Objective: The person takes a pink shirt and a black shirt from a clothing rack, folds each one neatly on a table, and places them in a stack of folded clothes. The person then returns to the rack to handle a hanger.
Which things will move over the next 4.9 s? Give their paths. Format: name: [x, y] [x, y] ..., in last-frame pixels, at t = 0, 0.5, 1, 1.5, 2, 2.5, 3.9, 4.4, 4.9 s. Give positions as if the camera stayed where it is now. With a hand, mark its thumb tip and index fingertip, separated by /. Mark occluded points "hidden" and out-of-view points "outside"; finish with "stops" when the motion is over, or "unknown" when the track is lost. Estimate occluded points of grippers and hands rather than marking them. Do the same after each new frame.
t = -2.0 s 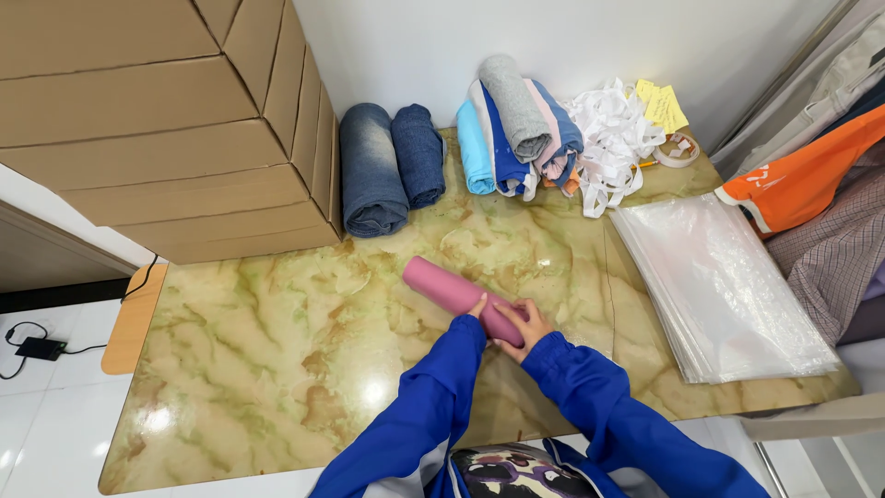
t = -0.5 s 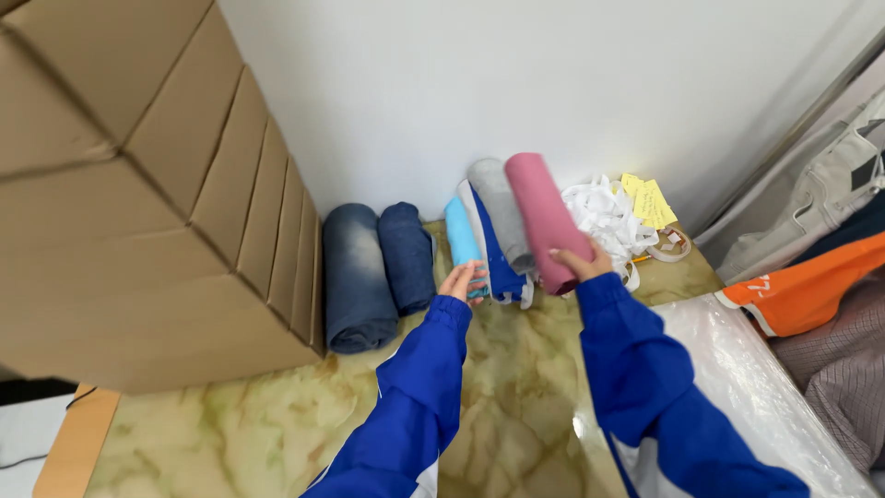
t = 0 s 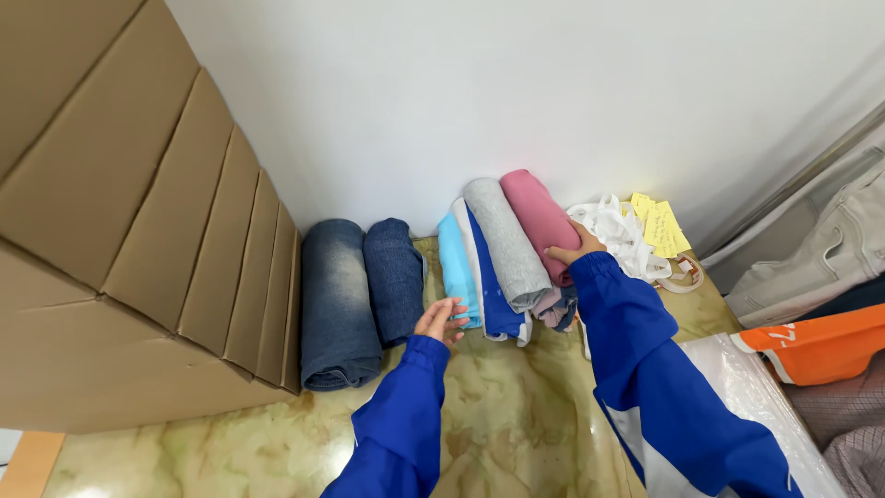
left hand: [450, 301]/[458, 300] [481, 286]/[473, 276] [508, 277]/[493, 260] [486, 281]/[470, 265] [352, 367]/[356, 343] outside outside unknown
right hand: [545, 249]/[568, 218] [531, 247]/[555, 221] [533, 250]/[559, 220] [550, 256]/[563, 226] [613, 395]/[616, 371] outside unknown

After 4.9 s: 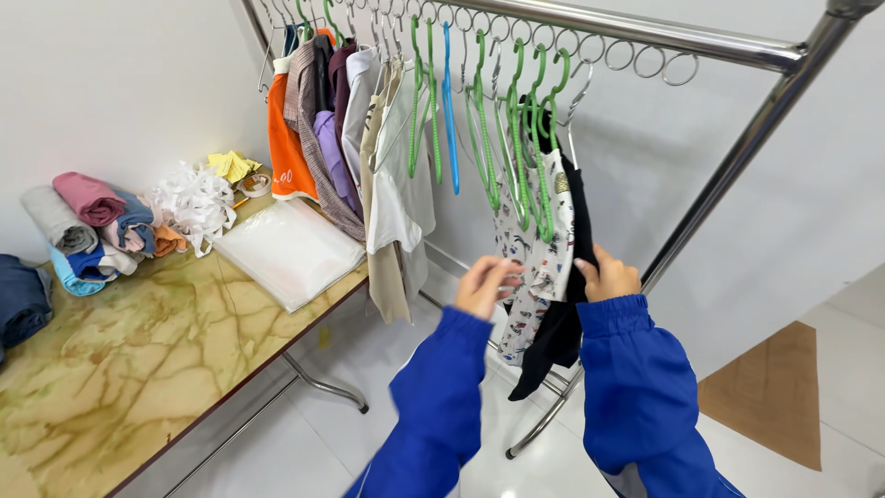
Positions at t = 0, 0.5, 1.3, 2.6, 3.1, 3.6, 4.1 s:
black printed T-shirt: [571, 256] [569, 250] [565, 274] [511, 398] [362, 386] [234, 406] [150, 482]
left hand: [508, 260]/[512, 268] [591, 196]/[576, 166] [581, 251]/[565, 259] [479, 296]/[470, 303] [302, 356]/[314, 363] [192, 385]/[203, 386] [113, 416]/[126, 413]
right hand: [579, 260]/[591, 245] [573, 263]/[608, 241] [565, 298]/[578, 306] [536, 312]/[513, 307] [377, 318]/[363, 330] [292, 339]/[278, 346] [170, 392]/[167, 401]

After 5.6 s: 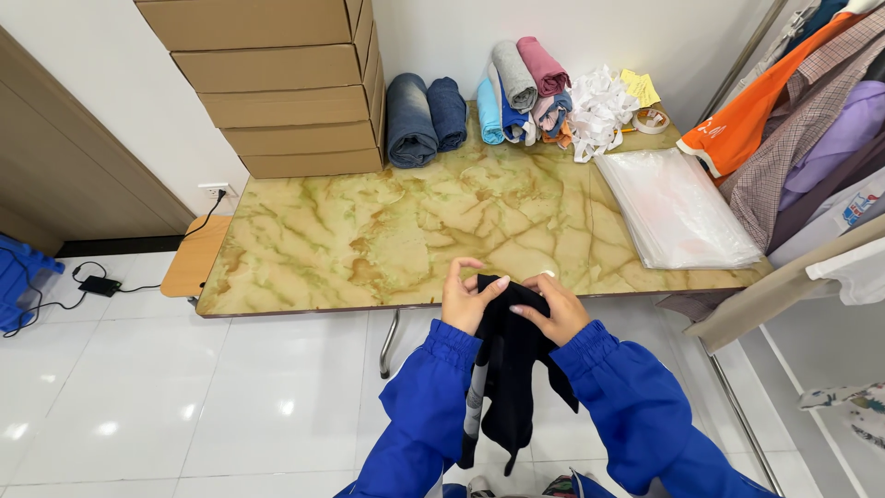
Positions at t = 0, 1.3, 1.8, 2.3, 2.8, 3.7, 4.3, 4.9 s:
black printed T-shirt: [512, 367] [504, 353] [500, 362] [505, 333] [490, 336] [495, 323] [496, 343] [502, 349]
left hand: [511, 279]/[484, 267] [519, 280]/[514, 286] [516, 309]/[490, 283] [443, 300]/[438, 291] [392, 284]/[385, 278] [403, 277]/[392, 281] [415, 257]/[409, 262] [479, 260]/[468, 261]
right hand: [514, 308]/[521, 288] [530, 286]/[522, 284] [526, 282]/[518, 279] [541, 294]/[529, 285] [586, 259]/[579, 254] [604, 262]/[605, 259] [602, 259]/[596, 255] [518, 258]/[522, 254]

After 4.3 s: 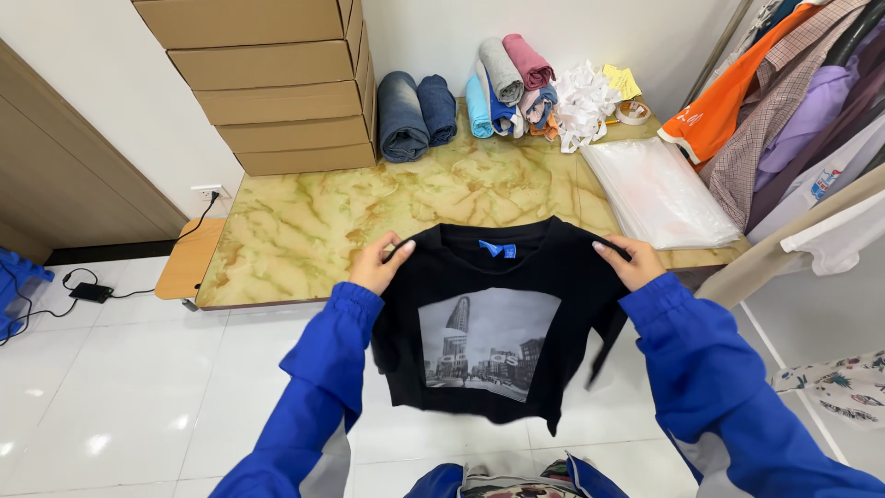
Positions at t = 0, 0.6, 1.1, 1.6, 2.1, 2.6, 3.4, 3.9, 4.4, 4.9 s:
black printed T-shirt: [491, 325] [497, 332] [494, 331] [493, 332] [515, 313] [517, 295] [466, 291] [487, 285] [494, 266] [500, 286]
left hand: [411, 245]/[405, 250] [472, 246]/[462, 250] [493, 264]/[497, 277] [488, 255]/[487, 271] [498, 273]/[433, 228] [496, 235]/[494, 222] [456, 215]/[446, 216] [440, 245]/[424, 241] [434, 235]/[441, 230] [464, 250]/[464, 231]
right hand: [590, 241]/[585, 238] [510, 244]/[514, 240] [496, 267]/[486, 259] [481, 295]/[482, 251] [522, 281]/[508, 252] [564, 254]/[556, 229] [491, 266]/[499, 261] [577, 236]/[555, 216] [592, 249]/[569, 224] [581, 231]/[576, 233]

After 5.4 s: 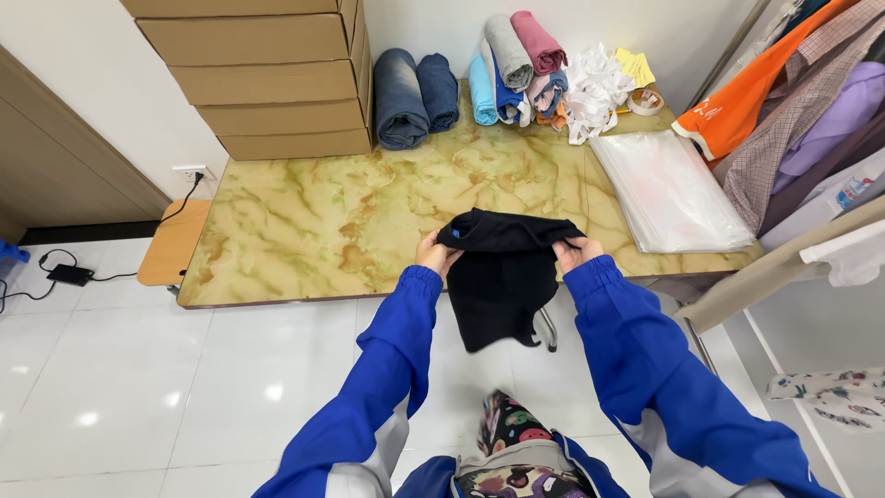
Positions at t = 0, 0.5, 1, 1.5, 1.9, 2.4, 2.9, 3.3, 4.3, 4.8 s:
black printed T-shirt: [501, 273] [492, 236] [485, 220] [491, 239] [486, 236] [490, 243] [486, 231] [490, 237] [487, 238] [482, 231]
left hand: [456, 245]/[456, 233] [443, 193]/[440, 186] [438, 163]/[436, 154] [487, 183]/[475, 195] [480, 171]/[468, 173] [478, 192]/[461, 196] [447, 167]/[419, 172] [456, 157]/[446, 157] [453, 176]/[444, 162] [441, 183]/[441, 181]
right hand: [568, 231]/[564, 224] [534, 179]/[530, 175] [527, 132]/[515, 127] [536, 121]/[530, 145] [526, 178]/[528, 178] [503, 208]/[514, 204] [516, 182]/[524, 181] [513, 184]/[521, 179] [507, 191]/[501, 178] [510, 191]/[501, 179]

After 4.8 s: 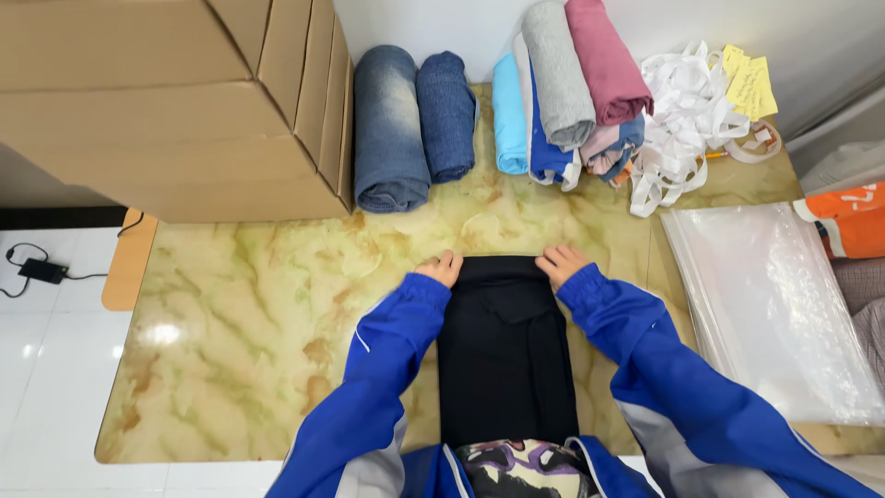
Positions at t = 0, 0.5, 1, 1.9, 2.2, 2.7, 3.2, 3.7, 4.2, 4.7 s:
left hand: [450, 264]/[451, 263] [454, 284]/[454, 237] [451, 275]/[459, 245] [476, 303]/[461, 287] [462, 297]/[472, 263] [475, 265]/[473, 266] [467, 307]/[458, 280] [465, 269]/[469, 262] [483, 298]/[465, 280] [472, 309]/[469, 270]
right hand: [547, 277]/[535, 260] [537, 278]/[532, 248] [544, 273]/[543, 251] [547, 293]/[549, 286] [543, 300]/[535, 263] [541, 280]/[543, 259] [540, 304]/[531, 267] [534, 297]/[533, 268] [536, 292]/[521, 259] [538, 315]/[525, 273]

